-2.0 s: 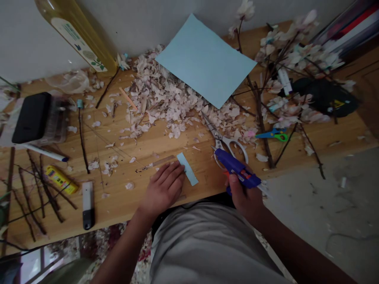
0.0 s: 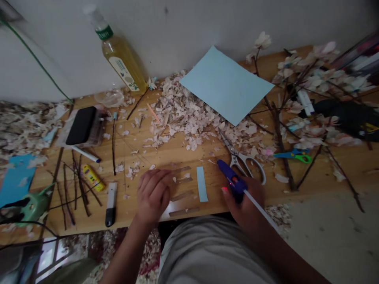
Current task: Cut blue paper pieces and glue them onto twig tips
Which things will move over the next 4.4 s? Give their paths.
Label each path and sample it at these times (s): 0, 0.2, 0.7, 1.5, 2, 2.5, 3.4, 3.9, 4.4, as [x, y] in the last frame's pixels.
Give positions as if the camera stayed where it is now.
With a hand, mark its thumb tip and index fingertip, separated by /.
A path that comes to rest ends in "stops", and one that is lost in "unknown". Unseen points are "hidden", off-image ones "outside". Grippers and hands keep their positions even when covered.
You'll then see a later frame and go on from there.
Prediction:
blue hot glue gun: [233, 180] [232, 182] [252, 192] [146, 178] [154, 168] stops
thin dark twig: [67, 197] [67, 197] [67, 197] [67, 197] [67, 197] [67, 197] [67, 197] [63, 198] [59, 199]
left hand: [164, 182]/[175, 177] [144, 183]/[153, 176] [199, 224]/[195, 212] [147, 190]/[146, 186] [154, 181]/[149, 175] [120, 190]/[123, 185] [68, 186]/[67, 190] [78, 180]/[76, 184] [63, 174]/[59, 179]
right hand: [224, 186]/[232, 178] [228, 189]/[231, 186] [238, 205]/[237, 196] [185, 210]/[180, 210] [222, 207]/[215, 203] [225, 203]/[220, 201] [224, 206]/[218, 205] [224, 210]/[217, 208] [223, 210]/[217, 209]

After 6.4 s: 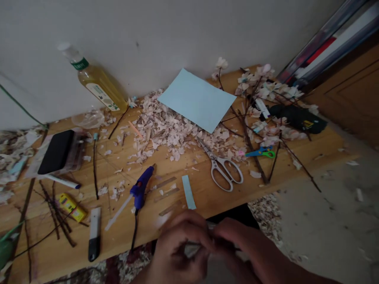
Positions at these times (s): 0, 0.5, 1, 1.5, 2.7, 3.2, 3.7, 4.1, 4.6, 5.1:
thin dark twig: hidden [216, 193] [219, 193] [221, 194] [223, 183] [217, 167] [214, 167] stops
left hand: [206, 256]/[210, 254] [180, 181]/[182, 174] [180, 178]/[182, 178] [179, 181]/[180, 179] [181, 180]/[184, 180] [185, 178]/[187, 176] [185, 174]/[184, 173] stops
right hand: [220, 259]/[205, 247] [227, 195]/[212, 190] [225, 196]/[214, 192] [224, 196]/[215, 192] [218, 183]/[211, 180] [212, 173]/[203, 169] [206, 174]/[197, 172] [199, 170]/[191, 169] [198, 171]/[190, 170] [198, 172]/[186, 168]

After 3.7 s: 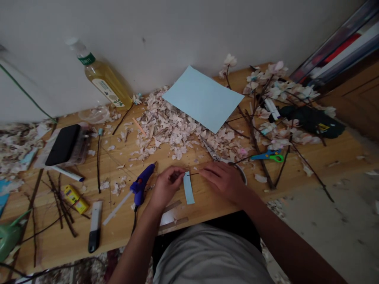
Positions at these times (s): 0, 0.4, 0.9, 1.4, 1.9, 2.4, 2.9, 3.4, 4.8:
right hand: [208, 175]/[198, 172] [201, 171]/[193, 169] [200, 172]/[191, 169] [200, 172]/[187, 168] [199, 172]/[188, 168] [199, 171]/[189, 169] [198, 170]/[194, 166] stops

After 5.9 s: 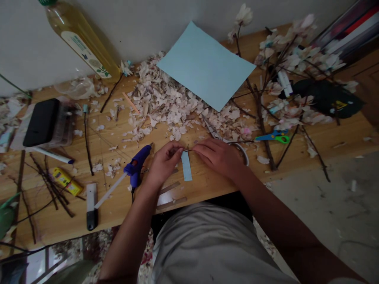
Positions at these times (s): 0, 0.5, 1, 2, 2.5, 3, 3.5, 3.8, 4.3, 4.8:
left hand: [185, 149]/[184, 150] [186, 151]/[184, 149] [186, 152]/[184, 149] [186, 153]/[184, 149] [186, 156]/[186, 151] [187, 155]/[190, 154] [187, 156]/[190, 154] [186, 156]/[189, 156] [189, 157]/[188, 154] [190, 156]/[189, 151]

